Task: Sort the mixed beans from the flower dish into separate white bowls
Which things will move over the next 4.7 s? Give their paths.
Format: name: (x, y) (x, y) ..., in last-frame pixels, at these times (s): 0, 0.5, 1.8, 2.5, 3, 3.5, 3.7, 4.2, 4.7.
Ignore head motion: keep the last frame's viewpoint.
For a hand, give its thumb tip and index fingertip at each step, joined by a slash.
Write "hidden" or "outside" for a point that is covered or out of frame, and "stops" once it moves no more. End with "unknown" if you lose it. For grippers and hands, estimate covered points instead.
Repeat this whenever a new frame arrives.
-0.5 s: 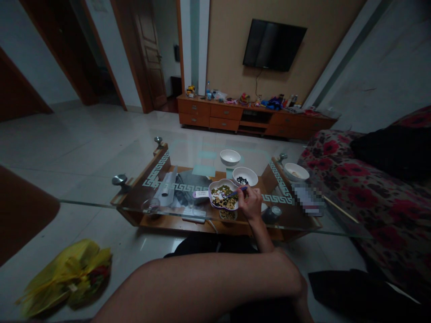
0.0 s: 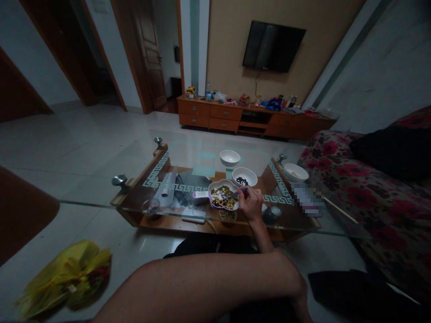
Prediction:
purple tweezers: (233, 194) (251, 176) (315, 191) (317, 192) (305, 183) (231, 194) (231, 197) (230, 187) (235, 187)
right hand: (240, 190)/(239, 193) (255, 177)/(254, 179) (311, 197)/(310, 200) (307, 197)/(308, 201) (309, 184)/(304, 185) (233, 188)/(232, 191) (237, 195)/(235, 194) (238, 192)/(234, 195) (242, 189)/(239, 190)

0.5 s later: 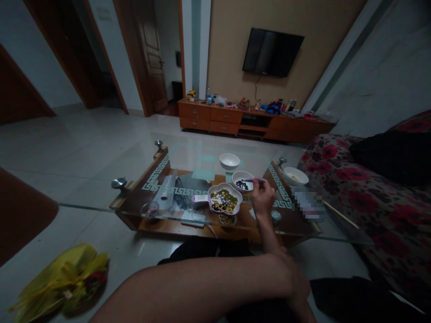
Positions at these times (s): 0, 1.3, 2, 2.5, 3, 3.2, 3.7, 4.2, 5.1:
purple tweezers: (251, 180) (316, 196) (318, 197) (306, 188) (231, 198) (231, 201) (230, 191) (235, 191) (230, 194)
left hand: (312, 321)/(299, 299) (302, 317)/(277, 283) (304, 320)/(275, 284) outside/(291, 277) (227, 285)/(224, 264) (221, 257)/(222, 248) (199, 200)/(201, 199) (203, 202)/(199, 201) (210, 203)/(210, 189)
right hand: (255, 182)/(254, 183) (312, 202)/(311, 205) (308, 201)/(309, 206) (310, 189)/(304, 189) (233, 193)/(232, 195) (237, 199)/(235, 198) (238, 196)/(234, 199) (242, 193)/(239, 194) (237, 197)/(232, 196)

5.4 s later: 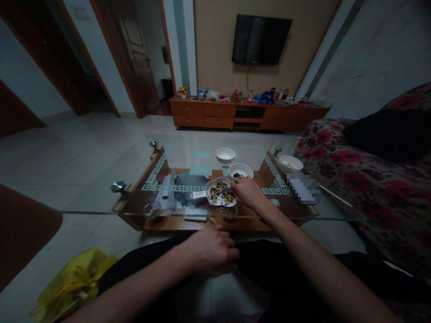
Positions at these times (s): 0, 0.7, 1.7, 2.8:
left hand: (234, 265)/(231, 255) (235, 293)/(230, 276) (234, 299)/(231, 280) (232, 294)/(229, 273)
right hand: (235, 189)/(234, 190) (225, 194)/(223, 195) stops

